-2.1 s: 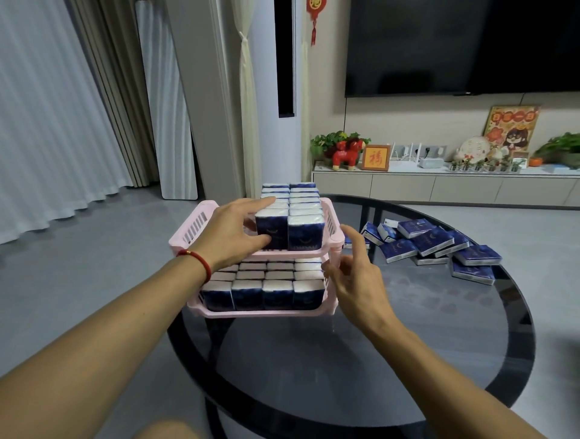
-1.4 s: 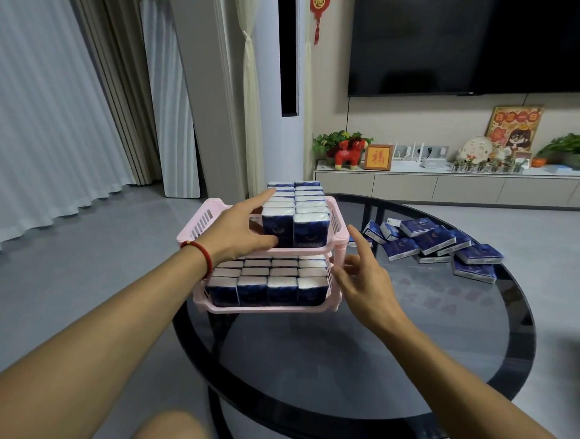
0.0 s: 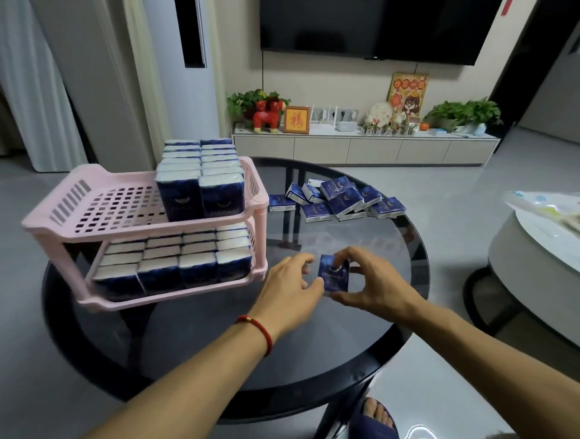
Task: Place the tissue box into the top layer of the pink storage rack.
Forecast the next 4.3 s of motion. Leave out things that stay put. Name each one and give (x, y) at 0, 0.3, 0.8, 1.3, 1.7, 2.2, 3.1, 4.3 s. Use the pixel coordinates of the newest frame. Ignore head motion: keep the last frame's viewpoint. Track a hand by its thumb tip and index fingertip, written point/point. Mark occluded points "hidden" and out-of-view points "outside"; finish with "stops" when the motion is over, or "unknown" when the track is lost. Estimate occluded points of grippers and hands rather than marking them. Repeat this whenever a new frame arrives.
blue tissue pack: (333, 273) (291, 274) (152, 197) (180, 197) (186, 198) (180, 198) stops
blue tissue pack: (345, 202) (345, 202) (345, 202) (345, 202) (345, 202) (345, 202) (339, 216) (320, 264)
blue tissue pack: (336, 187) (336, 187) (336, 187) (336, 187) (336, 187) (336, 187) (336, 187) (354, 251)
left hand: (319, 273)/(315, 249) (285, 266)/(289, 238) (152, 203)/(145, 173) (171, 207)/(178, 174) (175, 210)/(181, 170) (233, 236)/(239, 192) (324, 244)/(316, 236) (323, 270)/(312, 236)
right hand: (330, 295)/(336, 267) (296, 300)/(295, 245) (228, 216)/(224, 165) (223, 201)/(219, 173) (220, 205)/(215, 166) (328, 217)/(332, 197) (342, 215)/(346, 217) (346, 258)/(345, 241)

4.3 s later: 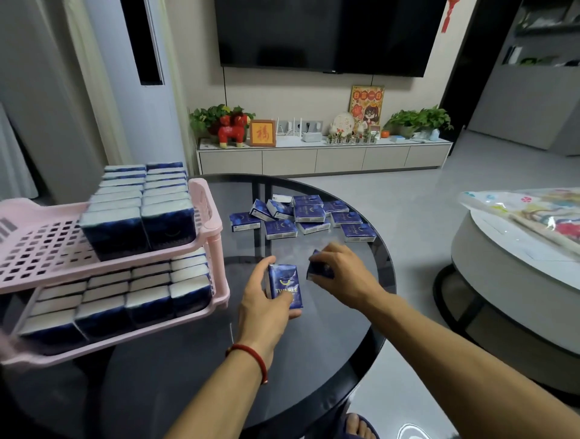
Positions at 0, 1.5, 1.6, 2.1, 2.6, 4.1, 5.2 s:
blue tissue pack: (285, 285) (4, 202) (47, 206) (81, 207) (84, 201) (73, 195) (73, 195)
blue tissue pack: (320, 266) (9, 164) (48, 175) (86, 181) (87, 177) (79, 177) (79, 177)
blue tissue pack: (359, 233) (359, 233) (359, 233) (359, 233) (359, 233) (360, 231) (287, 290)
left hand: (288, 291)/(274, 256) (16, 208)/(8, 167) (49, 213)/(48, 179) (87, 228)/(93, 185) (78, 225)/(99, 187) (277, 285)/(294, 266) (286, 284)/(283, 268)
right hand: (312, 274)/(310, 256) (204, 227)/(212, 203) (203, 234)/(216, 207) (203, 245)/(213, 212) (203, 252)/(214, 211) (337, 253)/(353, 230) (337, 245)/(347, 220)

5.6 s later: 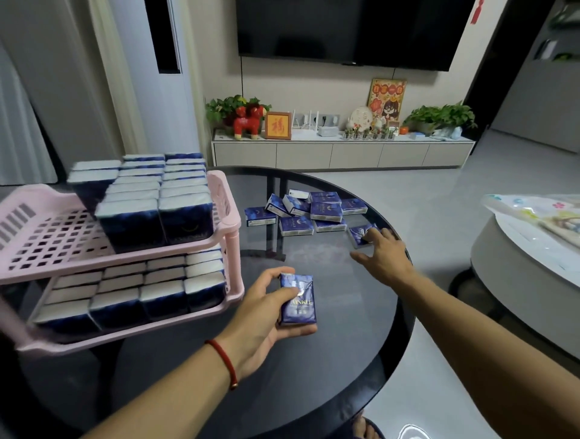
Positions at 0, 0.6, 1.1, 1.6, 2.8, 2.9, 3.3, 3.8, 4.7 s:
blue tissue pack: (297, 300) (278, 322) (169, 303) (2, 170) (88, 177) stops
blue tissue pack: (362, 234) (297, 332) (161, 369) (9, 213) (82, 207) (81, 207) (63, 200) stops
blue tissue pack: (296, 225) (296, 225) (296, 225) (296, 225) (296, 225) (296, 225) (296, 225) (296, 225) (288, 305)
left hand: (297, 291)/(300, 275) (300, 308)/(291, 280) (194, 348)/(188, 285) (49, 227)/(37, 175) (106, 235)/(81, 166) (103, 235)/(71, 155) (55, 210)/(1, 126) (249, 323)/(273, 298) (284, 304)/(278, 271)
right hand: (352, 251)/(364, 242) (294, 355)/(290, 284) (208, 321)/(197, 280) (193, 254)/(174, 224) (215, 264)/(197, 225) (217, 262)/(200, 224) (255, 239)/(251, 215) (282, 247)/(294, 219) (315, 251)/(319, 224)

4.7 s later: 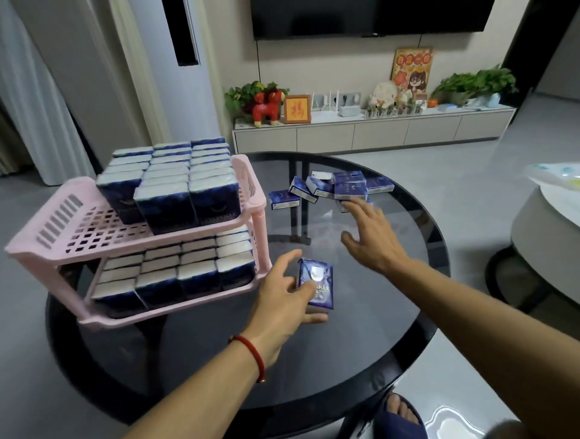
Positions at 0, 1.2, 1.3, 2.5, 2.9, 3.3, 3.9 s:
blue tissue pack: (316, 283) (289, 283) (276, 299) (100, 183) (115, 181) (125, 179) (122, 178)
blue tissue pack: (351, 190) (291, 315) (278, 323) (113, 212) (127, 213) (132, 208) (130, 209)
left hand: (312, 282)/(305, 250) (284, 316)/(279, 276) (269, 331)/(264, 292) (107, 217)/(115, 167) (132, 221)/(122, 158) (135, 218)/(121, 159) (138, 219)/(124, 159)
right hand: (341, 230)/(344, 203) (302, 312)/(301, 259) (285, 320)/(279, 269) (241, 296)/(218, 268) (247, 270)/(232, 225) (246, 242)/(254, 179) (259, 235)/(255, 191)

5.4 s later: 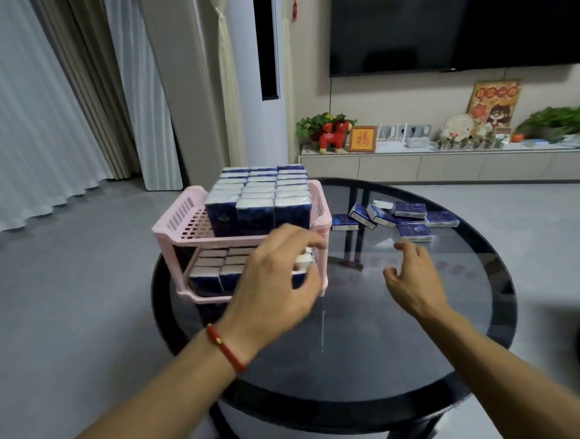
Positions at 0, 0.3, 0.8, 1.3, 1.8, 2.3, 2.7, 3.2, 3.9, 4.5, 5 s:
blue tissue pack: (414, 233) (414, 233) (399, 269) (310, 303) (199, 210) (215, 218) (225, 219) stops
blue tissue pack: (410, 210) (410, 210) (410, 210) (410, 210) (410, 210) (410, 210) (410, 210) (410, 210) (410, 210) (404, 209) (402, 275)
left hand: (311, 265)/(324, 244) (359, 309)/(373, 293) (357, 303)/(368, 290) (308, 290)/(313, 252) (194, 215)/(194, 189) (212, 221)/(215, 201) (205, 152)/(224, 156) (205, 154)/(229, 158) (363, 308)/(380, 293) (381, 279)/(381, 272) (389, 267)/(375, 255)
right hand: (388, 269)/(396, 245) (401, 247)/(418, 224) (395, 281)/(403, 269) (326, 332)/(318, 270) (317, 238)/(331, 198) (306, 241)/(316, 193) (264, 162)/(266, 155) (286, 156)/(278, 157) (383, 273)/(386, 252) (413, 224)/(410, 203) (415, 282)/(405, 265)

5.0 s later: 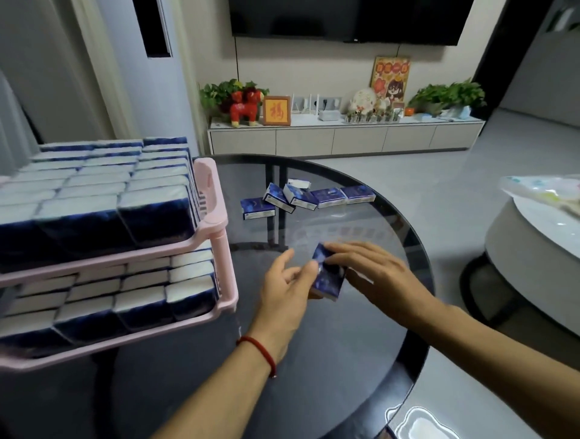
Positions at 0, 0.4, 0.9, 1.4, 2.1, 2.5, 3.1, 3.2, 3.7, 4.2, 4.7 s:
blue tissue pack: (327, 272) (326, 272) (323, 273) (272, 333) (171, 366) (60, 382) outside outside (22, 156) (25, 158) outside
blue tissue pack: (359, 194) (359, 194) (364, 226) (294, 348) (169, 419) outside outside outside (31, 194) (34, 194) outside
left hand: (312, 262)/(295, 247) (309, 267)/(304, 250) (307, 270)/(306, 257) (276, 326)/(291, 307) (202, 417)/(191, 346) (106, 428)/(87, 364) outside (15, 197)/(4, 145) (46, 201)/(52, 155) (47, 206)/(49, 148) outside
right hand: (341, 274)/(329, 256) (350, 212)/(369, 183) (355, 230)/(372, 229) (307, 369)/(290, 277) (200, 381)/(180, 335) (208, 283)/(240, 244) (250, 250)/(247, 267) (250, 250)/(249, 269) (248, 251)/(252, 263) (247, 253)/(248, 255) (282, 246)/(280, 231)

